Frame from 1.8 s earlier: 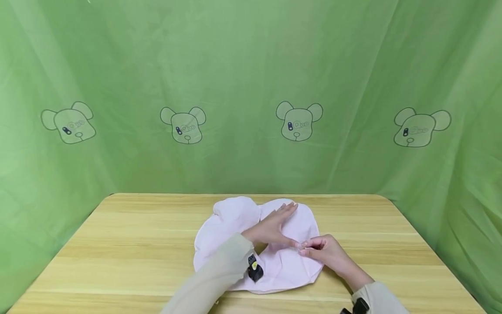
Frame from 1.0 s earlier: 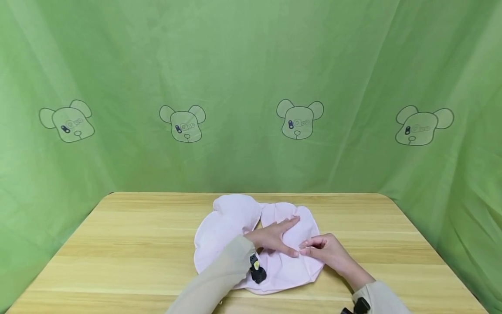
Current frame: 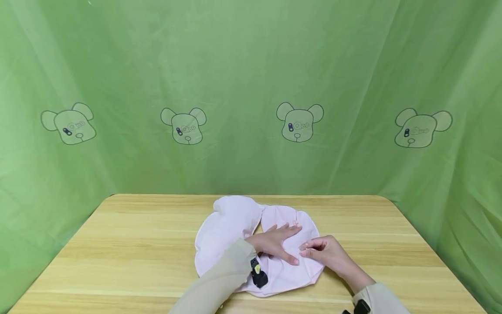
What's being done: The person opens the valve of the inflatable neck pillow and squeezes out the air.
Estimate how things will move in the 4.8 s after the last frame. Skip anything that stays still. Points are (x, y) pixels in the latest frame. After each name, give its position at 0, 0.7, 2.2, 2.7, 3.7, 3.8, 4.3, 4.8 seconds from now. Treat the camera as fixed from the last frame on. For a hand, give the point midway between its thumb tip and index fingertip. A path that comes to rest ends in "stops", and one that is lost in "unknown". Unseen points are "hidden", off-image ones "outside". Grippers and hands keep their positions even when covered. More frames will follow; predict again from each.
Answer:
left hand: (311, 242) (312, 244) (305, 242) (288, 227) (253, 224) (254, 226) (255, 239) unknown

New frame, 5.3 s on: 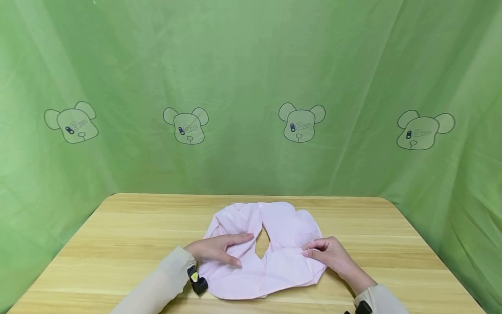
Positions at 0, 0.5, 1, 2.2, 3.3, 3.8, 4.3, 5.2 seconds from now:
left hand: (259, 247) (261, 255) (261, 257) (271, 227) (310, 220) (310, 225) (310, 229) (307, 220)

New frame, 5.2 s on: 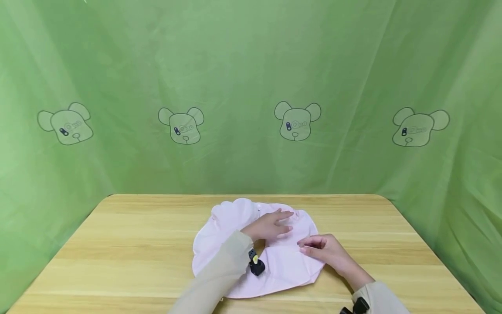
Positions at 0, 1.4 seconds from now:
left hand: (304, 218) (223, 205)
right hand: (312, 244) (326, 208)

